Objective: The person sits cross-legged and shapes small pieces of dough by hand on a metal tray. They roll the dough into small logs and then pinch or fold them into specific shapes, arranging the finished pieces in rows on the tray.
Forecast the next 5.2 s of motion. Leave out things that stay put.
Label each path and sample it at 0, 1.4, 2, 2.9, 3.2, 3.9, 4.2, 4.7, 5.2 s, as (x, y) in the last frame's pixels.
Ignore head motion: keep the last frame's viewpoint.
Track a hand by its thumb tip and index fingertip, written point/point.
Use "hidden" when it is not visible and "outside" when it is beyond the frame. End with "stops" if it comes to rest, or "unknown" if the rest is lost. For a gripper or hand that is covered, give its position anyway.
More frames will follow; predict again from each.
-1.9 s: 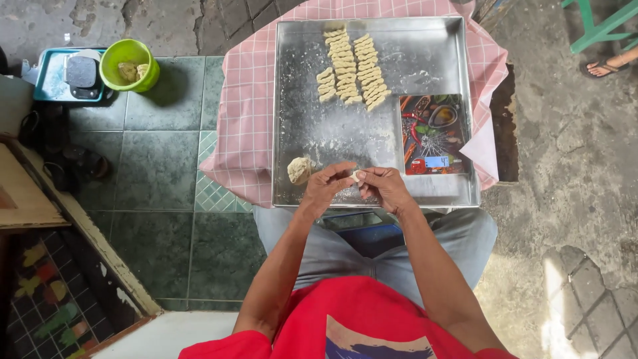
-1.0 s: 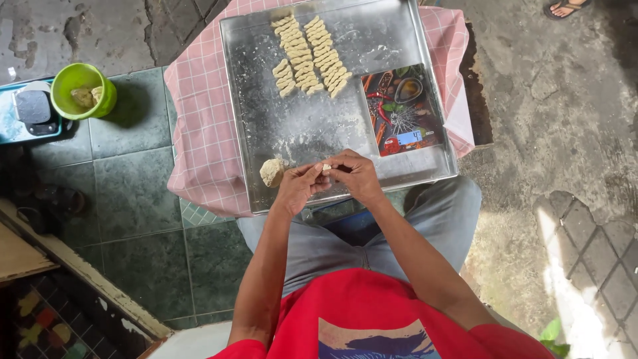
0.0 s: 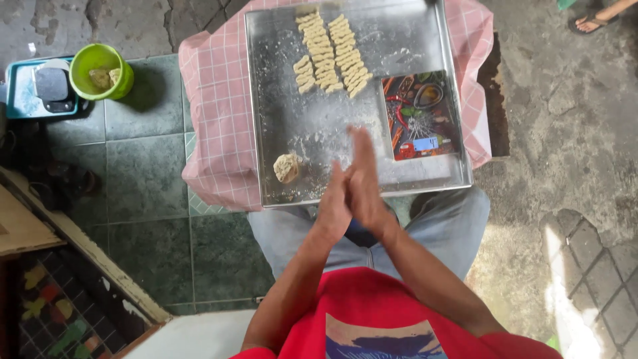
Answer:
left hand: (338, 156)/(371, 164) (338, 165)/(333, 137) (367, 196)/(352, 143) (269, 101)/(240, 88) (272, 102)/(242, 89) (267, 98)/(238, 87) (283, 87)/(258, 75) (273, 96)/(248, 88) (278, 101)/(250, 90)
right hand: (358, 170)/(355, 132) (362, 176)/(349, 144) (341, 178)/(319, 169) (334, 160)/(330, 135) (307, 137)/(307, 108) (285, 112)/(289, 78) (307, 110)/(311, 76) (312, 144)/(315, 114) (285, 122)/(285, 89)

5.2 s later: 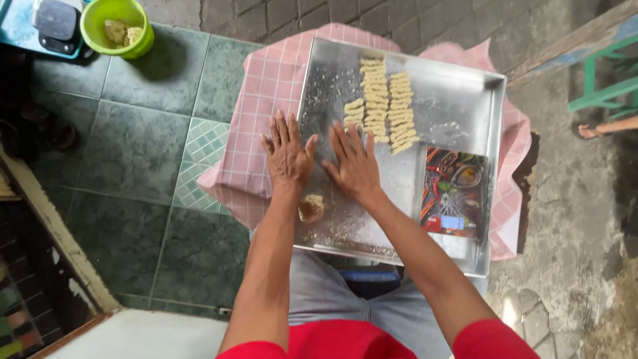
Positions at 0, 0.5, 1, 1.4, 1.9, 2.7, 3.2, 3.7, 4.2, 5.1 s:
left hand: (318, 138)/(291, 116) (319, 137)/(291, 117) (322, 140)/(292, 118) (318, 139)/(290, 116) (343, 158)/(311, 129) (387, 153)/(356, 124) (386, 163)/(348, 136) (388, 160)/(357, 131) (428, 232)/(402, 188) (376, 205)/(366, 187)
right hand: (320, 162)/(330, 129) (337, 211)/(349, 178) (322, 155)/(334, 120) (330, 202)/(343, 169) (484, 237)/(518, 230) (500, 232)/(520, 238) (501, 234)/(517, 237) (498, 234)/(514, 236) (496, 234)/(513, 236) (496, 231)/(509, 234)

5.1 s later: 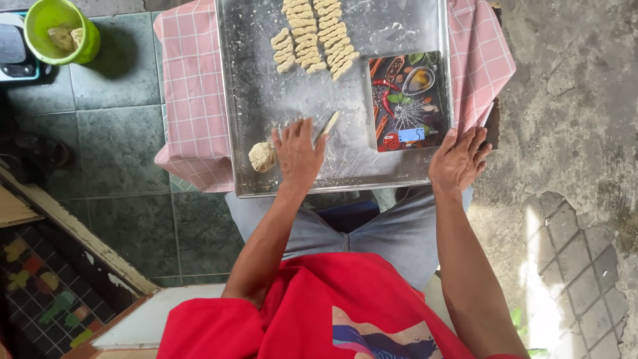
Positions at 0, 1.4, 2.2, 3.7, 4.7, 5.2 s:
small dough piece: (330, 124) (344, 127) (329, 158) (327, 145) (322, 149) (320, 147)
left hand: (325, 136)/(312, 120) (339, 132)/(337, 130) (323, 160)/(325, 153) (328, 153)/(326, 145) (320, 148)/(323, 146) (321, 150)/(320, 144)
right hand: (453, 130)/(473, 130) (418, 155)/(418, 140) (334, 158)/(339, 152) (329, 153)/(329, 151) (323, 155)/(324, 148) (322, 158)/(321, 148)

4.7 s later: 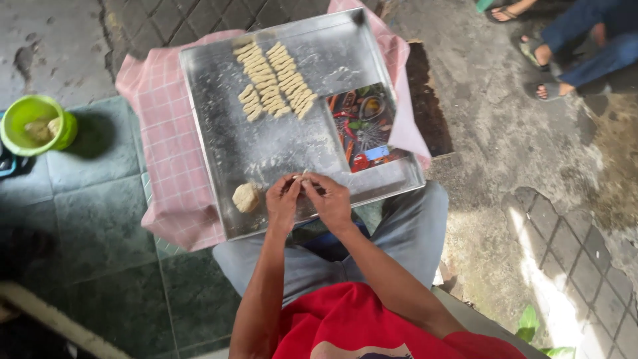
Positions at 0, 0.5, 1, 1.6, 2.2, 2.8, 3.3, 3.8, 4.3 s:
small dough piece: (300, 177) (298, 177) (296, 177) (297, 179) (301, 181) (291, 181) (284, 156) (261, 119) (261, 119)
left hand: (299, 178)/(301, 175) (300, 179)/(298, 174) (300, 179)/(294, 175) (299, 177)/(296, 174) (294, 179)/(289, 172) (281, 184)/(281, 178) (283, 160)/(284, 161) (259, 133)/(249, 128) (257, 125)/(254, 124)
right hand: (302, 182)/(302, 175) (302, 184)/(299, 176) (302, 187)/(300, 177) (300, 188)/(299, 177) (306, 185)/(307, 176) (325, 179)/(321, 167) (324, 181)/(320, 172) stops

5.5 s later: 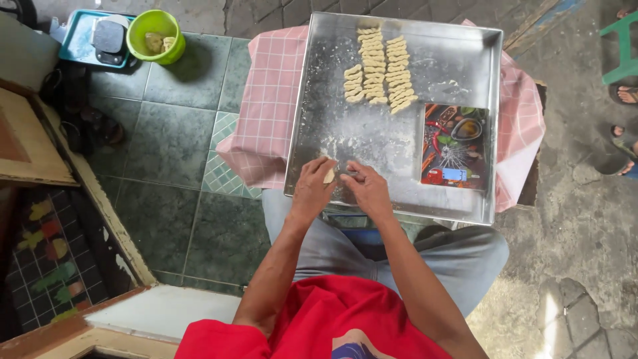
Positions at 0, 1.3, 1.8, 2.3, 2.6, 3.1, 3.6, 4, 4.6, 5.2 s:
large dough lump: (327, 175) (327, 171) (305, 166) stops
small dough piece: hidden (349, 171) (356, 170) (359, 174) (363, 170) (361, 167) (367, 149) (388, 168) (383, 174) (384, 178)
left hand: (333, 183)/(334, 162) (330, 179)/(331, 160) (353, 179)/(351, 166) (348, 176)/(344, 167) (303, 164)/(304, 159) (358, 171)/(357, 162) (362, 150)/(358, 143) (384, 169)/(382, 167) (380, 176)/(378, 168) (381, 175)/(379, 175)
right hand: (339, 177)/(348, 163) (350, 174)/(352, 169) (358, 174)/(360, 169) (362, 177)/(363, 172) (367, 174)/(367, 169) (364, 171)/(367, 167) (406, 175)/(406, 169) (392, 175)/(395, 166) (386, 181)/(386, 174) (384, 179)/(387, 173)

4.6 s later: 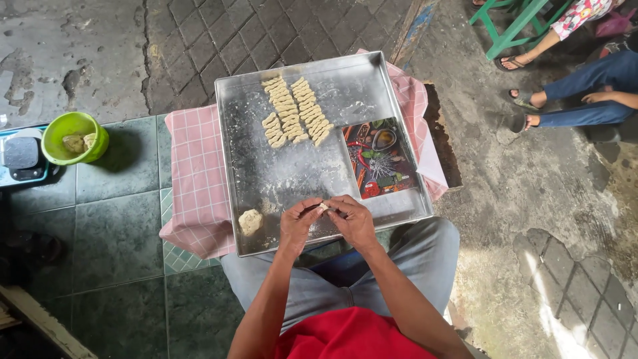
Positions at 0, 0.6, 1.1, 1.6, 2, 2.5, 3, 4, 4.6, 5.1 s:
left hand: (323, 208)/(320, 200) (323, 207)/(322, 206) (323, 208)/(326, 208) (326, 212)/(321, 199) (324, 203)/(320, 196) (330, 213)/(335, 195) (326, 218)/(341, 207) (279, 190)/(247, 168) (244, 156)/(213, 147) (247, 156)/(215, 146)
right hand: (328, 212)/(326, 205) (325, 211)/(326, 204) (325, 215)/(328, 209) (321, 223)/(319, 207) (330, 210)/(325, 209) (326, 196)/(322, 213) (339, 216)/(335, 168) (331, 212)/(330, 199) (306, 202)/(307, 176) (273, 169)/(277, 139)

